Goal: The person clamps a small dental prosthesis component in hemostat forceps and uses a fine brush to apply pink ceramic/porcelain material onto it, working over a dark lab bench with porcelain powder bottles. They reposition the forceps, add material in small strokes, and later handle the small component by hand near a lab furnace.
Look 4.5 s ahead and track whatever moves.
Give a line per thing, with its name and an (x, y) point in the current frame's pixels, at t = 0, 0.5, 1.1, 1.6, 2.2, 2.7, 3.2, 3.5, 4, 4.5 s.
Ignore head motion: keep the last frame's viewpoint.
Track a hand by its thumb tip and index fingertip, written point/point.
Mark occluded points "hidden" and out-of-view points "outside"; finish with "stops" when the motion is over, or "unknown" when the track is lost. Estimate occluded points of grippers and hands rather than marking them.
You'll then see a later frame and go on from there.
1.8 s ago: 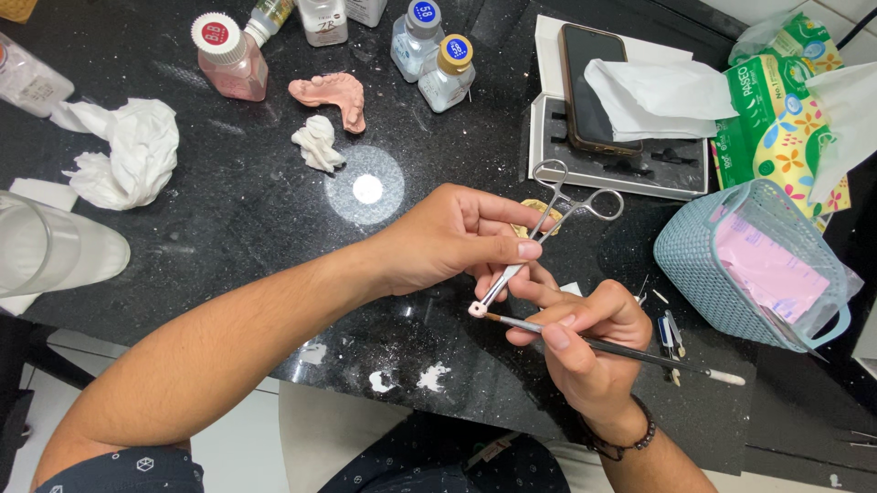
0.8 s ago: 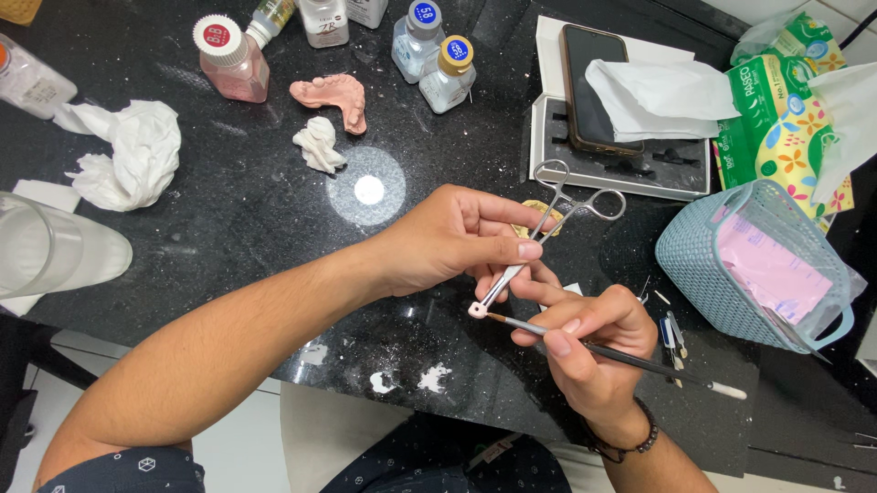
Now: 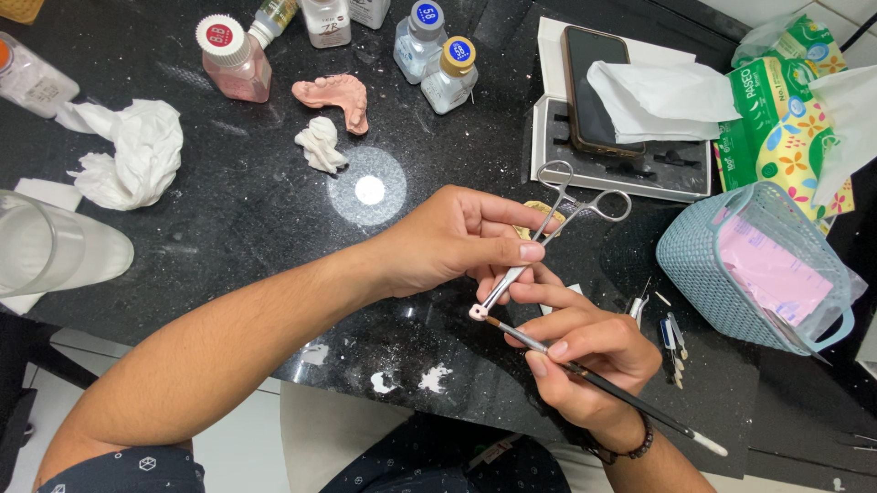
steel hemostat forceps: (536, 241) (536, 241) (537, 241) (538, 241) (537, 242) (537, 242) (524, 249) (518, 255) (515, 253) (516, 241)
fine black-handled brush: (603, 383) (612, 380) (569, 404) (571, 404) (569, 405) (570, 405) (605, 400) (613, 398) (599, 406) (623, 378)
small pink dental crown: (478, 312) (478, 313) (476, 313) (477, 313) (476, 314) (476, 314) (469, 324) (456, 327) (457, 323) (470, 312)
left hand: (528, 248)/(554, 230) (529, 248)/(555, 230) (528, 247)/(555, 230) (529, 246)/(554, 231) (528, 246)/(554, 231) (528, 246)/(554, 231) (524, 264)/(545, 237) (506, 273)/(528, 248) (506, 272)/(523, 245) (520, 250)/(529, 226)
right hand: (532, 351)/(559, 341) (546, 349)/(571, 337) (523, 360)/(553, 356) (525, 360)/(552, 357) (521, 361)/(549, 359) (519, 363)/(548, 356) (547, 360)/(569, 349) (528, 363)/(549, 358) (518, 359)/(536, 357) (555, 327)/(570, 322)

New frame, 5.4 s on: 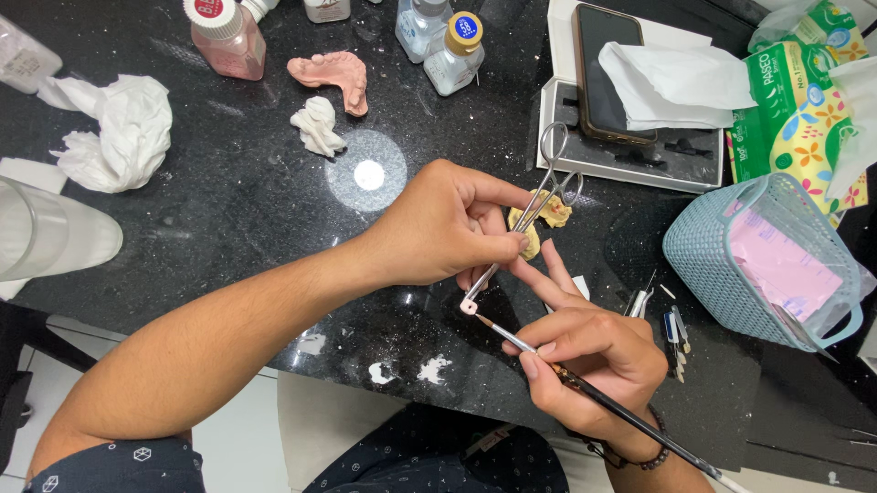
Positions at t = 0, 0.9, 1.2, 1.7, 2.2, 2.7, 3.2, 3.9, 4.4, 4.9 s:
steel hemostat forceps: (522, 227) (523, 225) (523, 224) (522, 225) (522, 225) (550, 244) (545, 249) stops
fine black-handled brush: (606, 401) (604, 399) (604, 399) (603, 399) (610, 396) (584, 416) (586, 415) (578, 414) (568, 412) (569, 414)
left hand: (521, 239)/(539, 210) (518, 242)/(538, 207) (521, 244)/(539, 207) (522, 246)/(539, 206) (519, 240)/(539, 208) (536, 244)/(570, 229) (537, 256)/(565, 236) stops
right hand: (527, 348)/(546, 347) (526, 344)/(544, 343) (523, 344)/(541, 343) (523, 344)/(541, 344) (539, 342)/(557, 340) (538, 379)/(560, 376) (532, 372)/(555, 372) (526, 370)/(548, 367) (518, 374)/(544, 374) (519, 375)/(544, 374)

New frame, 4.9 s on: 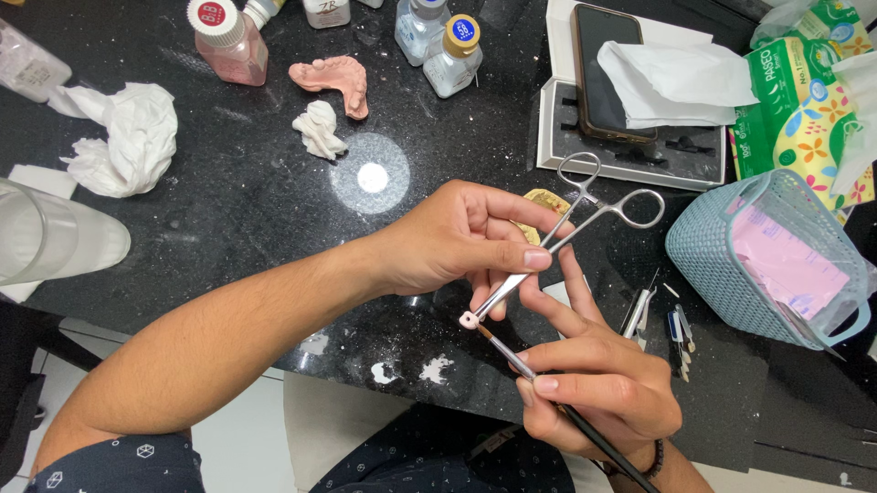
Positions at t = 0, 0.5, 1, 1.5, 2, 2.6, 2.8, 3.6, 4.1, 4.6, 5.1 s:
steel hemostat forceps: (544, 246) (545, 246) (544, 245) (527, 233) (526, 232) (527, 232) (527, 232) (523, 229) (513, 225) (475, 236) (473, 235)
fine black-handled brush: (570, 412) (570, 412) (571, 411) (597, 408) (588, 407) (586, 405) (586, 405) (585, 403) (598, 408) (572, 421) (563, 425)
small pink dental crown: (469, 320) (468, 320) (469, 319) (474, 310) (472, 308) (471, 308) (472, 308) (468, 306) (455, 307) (420, 317) (420, 316)
left hand: (535, 254)/(568, 232) (535, 253)/(568, 231) (537, 256)/(566, 231) (526, 249)/(539, 224) (523, 246)/(537, 224) (525, 246)/(536, 226) (526, 246)/(537, 227) (520, 245)/(531, 221) (505, 247)/(527, 214) (474, 258)/(488, 224) (473, 256)/(484, 221)
right hand: (520, 374)/(544, 373) (521, 373)/(545, 369) (525, 375)/(552, 373) (544, 361)/(567, 363) (533, 359)/(557, 363) (530, 357)/(550, 360) (528, 362)/(553, 360) (520, 354)/(544, 355) (517, 355)/(539, 357) (485, 369)/(509, 368) (481, 370)/(505, 376)

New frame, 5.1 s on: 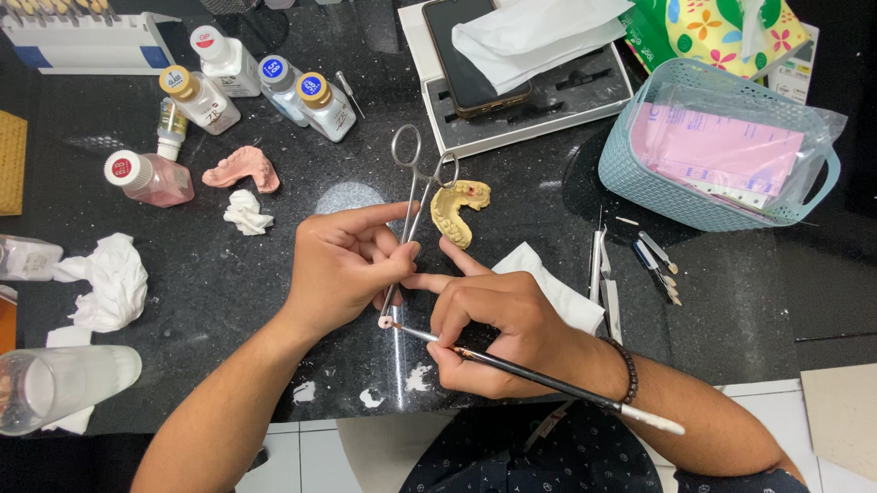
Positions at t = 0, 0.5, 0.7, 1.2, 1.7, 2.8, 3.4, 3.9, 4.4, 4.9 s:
steel hemostat forceps: (407, 230) (410, 230) (408, 230) (408, 230) hidden (440, 224) (676, 270) (696, 281) (655, 359) (649, 363)
fine black-handled brush: (534, 377) (534, 377) (535, 377) (535, 377) (537, 377) (586, 232) (863, 278) (867, 339) (834, 359) (793, 395)
small pink dental crown: (385, 322) (387, 321) (386, 322) (387, 320) hidden (405, 306) (579, 345) (574, 306) (568, 385) (556, 323)
right hand: (441, 351)/(460, 349) (444, 350)/(463, 349) (443, 351)/(461, 347) (442, 352)/(461, 349) (441, 350)/(462, 348) (516, 185)/(526, 142) (755, 201)/(747, 186) (812, 246)/(802, 240) (728, 305)/(717, 309) (699, 340)/(674, 373)

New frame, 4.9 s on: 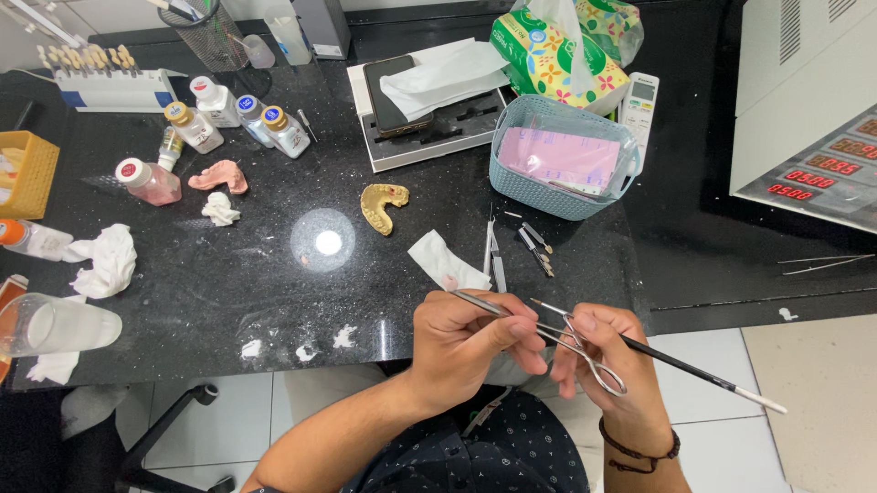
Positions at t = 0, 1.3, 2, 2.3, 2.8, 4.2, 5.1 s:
steel hemostat forceps: (537, 327) (506, 313) (504, 314) (516, 320) (512, 388) stops
fine black-handled brush: (658, 355) (576, 393) (581, 394) (623, 400) (634, 401) (630, 384) (632, 384)
small pink dental crown: (449, 285) (446, 286) (450, 285) (461, 274) (474, 324) stops
left hand: (523, 319)/(531, 322) (506, 314)/(514, 319) (508, 316)/(516, 317) (511, 316)/(525, 321) (506, 369)/(516, 385) (504, 371)/(511, 397) (503, 372)/(512, 394)
right hand: (587, 315)/(572, 347) (490, 318)/(512, 322) (489, 317)/(511, 321) (549, 337)/(569, 328) (554, 354)/(571, 349) (543, 345)/(559, 343) (549, 344)/(562, 343)

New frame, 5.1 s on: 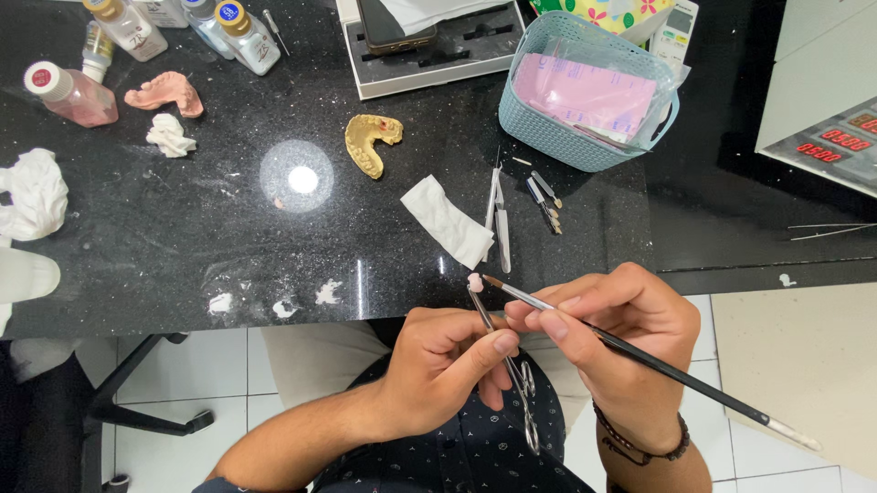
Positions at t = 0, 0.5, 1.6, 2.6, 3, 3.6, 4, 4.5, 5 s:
steel hemostat forceps: (507, 356) (504, 337) (505, 337) (505, 337) (513, 360) (507, 370) (504, 370) (456, 381) (454, 418)
fine black-handled brush: (647, 360) (612, 421) (619, 415) (620, 415) (644, 395) (625, 365) (626, 362) (638, 350) (670, 342)
small pink dental crown: (476, 282) (463, 336) (467, 335) (468, 333) (457, 301) (460, 284) (460, 285) (453, 305) (450, 337)
left hand: (503, 337)/(510, 359) (500, 335)/(512, 323) (506, 339)/(518, 323) (505, 335)/(518, 326) (505, 345)/(514, 354) (496, 343)/(509, 367) (492, 340)/(510, 371) (456, 351)/(460, 388) (457, 405)/(462, 432)
right hand: (558, 312)/(573, 312) (555, 382)/(578, 375) (545, 380)/(570, 374) (546, 378)/(571, 375) (569, 349)/(583, 340) (541, 320)/(554, 314) (556, 310)/(564, 304) (573, 305)/(578, 291) (558, 320)/(559, 304)

